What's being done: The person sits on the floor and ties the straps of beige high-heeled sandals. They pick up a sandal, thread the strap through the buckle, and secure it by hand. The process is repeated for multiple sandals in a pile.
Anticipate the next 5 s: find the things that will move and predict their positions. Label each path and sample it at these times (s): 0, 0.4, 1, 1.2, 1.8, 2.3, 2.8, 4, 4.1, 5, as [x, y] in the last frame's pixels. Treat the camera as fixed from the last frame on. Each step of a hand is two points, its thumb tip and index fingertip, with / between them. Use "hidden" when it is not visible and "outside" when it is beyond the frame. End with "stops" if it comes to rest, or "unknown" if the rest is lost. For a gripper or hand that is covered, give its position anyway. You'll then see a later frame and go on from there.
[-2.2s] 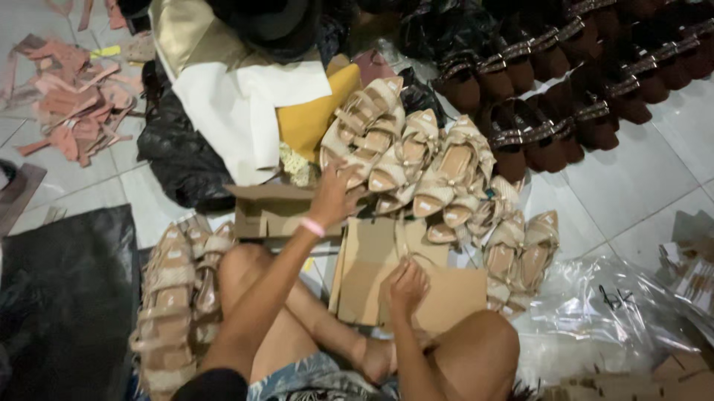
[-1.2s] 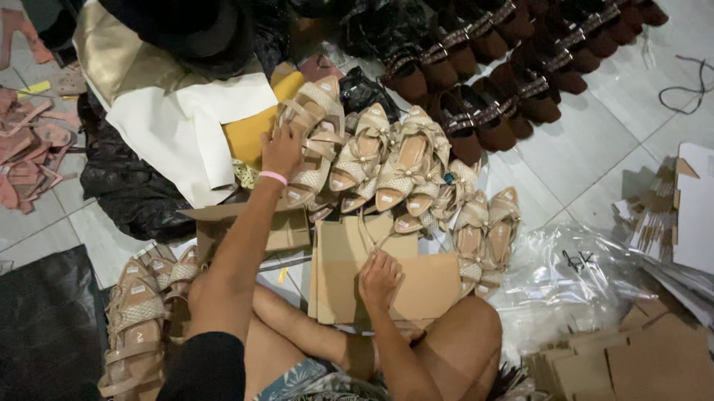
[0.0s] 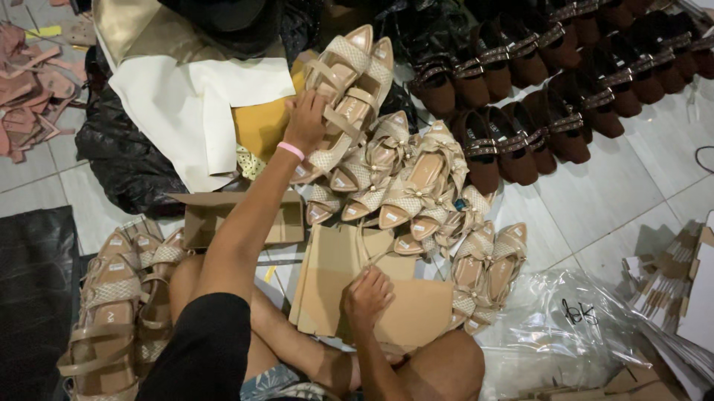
stack of beige woven sandals: [344, 102] [332, 91] [303, 85] [296, 134] [312, 194] [303, 169] [286, 202] stops
beige woven sandal: hidden hidden hidden hidden hidden [294, 184] [324, 334] [341, 319] [339, 315] [336, 311]
thin beige strap: [370, 256] [370, 257] [361, 258] [365, 266] [362, 288] [364, 278] [376, 276] [418, 376] [417, 378] [386, 360]
brown cardboard shoe box: [240, 219] [240, 219] [240, 219] [231, 227] [200, 251] [238, 256] stops
left hand: [324, 110]/[330, 98] [306, 105]/[307, 93] [262, 128]/[254, 121] [241, 191]/[240, 188] [265, 246]/[252, 233] [288, 164]/[279, 149] [329, 318]/[339, 300] [331, 315]/[344, 305] [344, 328]/[349, 312] [353, 386]/[354, 376]
right hand: [365, 271]/[371, 267] [366, 269]/[372, 266] [364, 272]/[369, 273] [365, 279]/[372, 271] [356, 301]/[362, 284] [356, 287]/[361, 280] [367, 289]/[373, 277] [455, 376]/[448, 370] [451, 377]/[445, 363] [432, 340]/[426, 327]

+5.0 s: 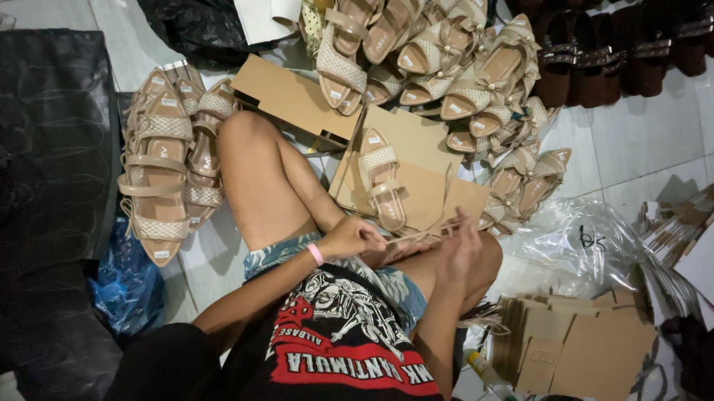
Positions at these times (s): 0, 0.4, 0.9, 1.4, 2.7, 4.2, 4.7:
beige woven sandal: [382, 178] [382, 178] [382, 178] [382, 178] [384, 162] [337, 205] [340, 206]
thin beige strap: [418, 232] [417, 222] [417, 210] [407, 205] [446, 233] [408, 205] [410, 203]
left hand: [384, 249]/[385, 243] [349, 242]/[350, 238] [345, 222]/[351, 214] [376, 219]/[380, 201] [392, 170]/[397, 158] [361, 224]/[366, 216] [361, 224]/[366, 213]
right hand: [468, 219]/[462, 209] [491, 206]/[487, 203] [506, 207]/[504, 200] [409, 231]/[399, 224] [447, 252]/[451, 244] [369, 216]/[371, 209] [379, 219]/[378, 212]

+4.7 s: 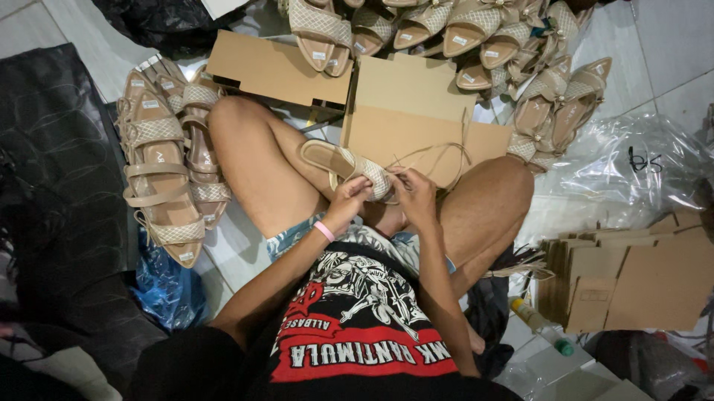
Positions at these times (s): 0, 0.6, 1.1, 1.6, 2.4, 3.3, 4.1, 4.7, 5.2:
left hand: [375, 186]/[379, 173] [380, 186]/[381, 175] [376, 188]/[370, 177] [373, 187]/[379, 179] [372, 183]/[378, 181] [385, 173]/[384, 160] [375, 182]/[381, 176] stops
right hand: [392, 177]/[391, 170] [390, 180]/[387, 173] [389, 180]/[387, 175] [387, 181]/[385, 177] [383, 179]/[382, 174] [389, 171]/[390, 172] [384, 180]/[384, 175] [383, 186]/[382, 179] [382, 188]/[385, 183]

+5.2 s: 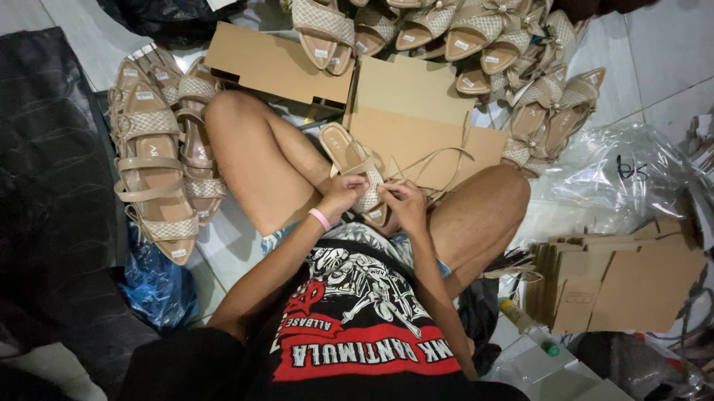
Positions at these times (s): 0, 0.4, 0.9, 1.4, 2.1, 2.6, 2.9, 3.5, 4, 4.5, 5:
left hand: [375, 181]/[378, 179] [378, 186]/[378, 184] [378, 190]/[377, 190] [370, 205]/[372, 203] [369, 206]/[372, 206] [368, 200]/[371, 207] [368, 200]/[374, 203] [363, 200]/[370, 200] [364, 204]/[370, 202] [366, 204]/[371, 203] [371, 209]/[375, 205]
right hand: [380, 190]/[382, 184] [381, 192]/[381, 186] [381, 193]/[382, 189] [377, 211]/[377, 204] [377, 207]/[378, 203] [378, 208]/[379, 204] [377, 207]/[380, 201] [375, 205]/[376, 198] [373, 205]/[375, 198] [378, 201]/[379, 195] [382, 200]/[380, 198]

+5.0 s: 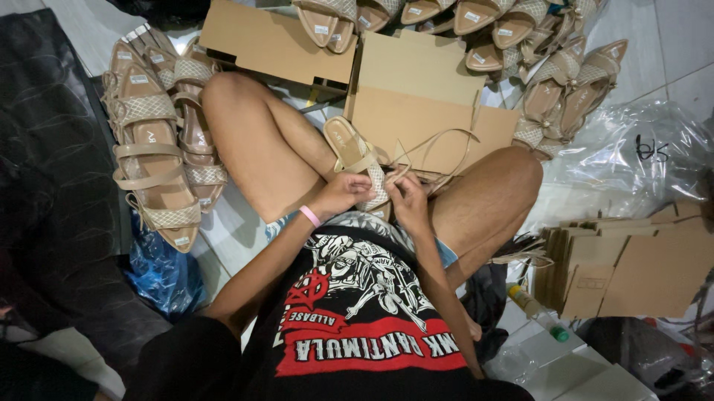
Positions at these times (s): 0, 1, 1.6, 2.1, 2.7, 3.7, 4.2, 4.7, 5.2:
beige woven sandal: [356, 163] [360, 170] stops
thin beige strap: [425, 141] [429, 152] [429, 181] [429, 181] [425, 170] stops
left hand: [376, 195]/[380, 191] [379, 193]/[381, 186] [377, 200]/[381, 195] [375, 204]/[382, 198] [374, 205]/[378, 202] stops
right hand: [388, 185]/[386, 183] [385, 198]/[387, 191] [385, 206]/[390, 202] [387, 204]/[390, 200] [386, 206]/[387, 201] [387, 209]/[393, 205] [387, 206]/[393, 195] [388, 205]/[391, 202] [387, 201]/[393, 202]

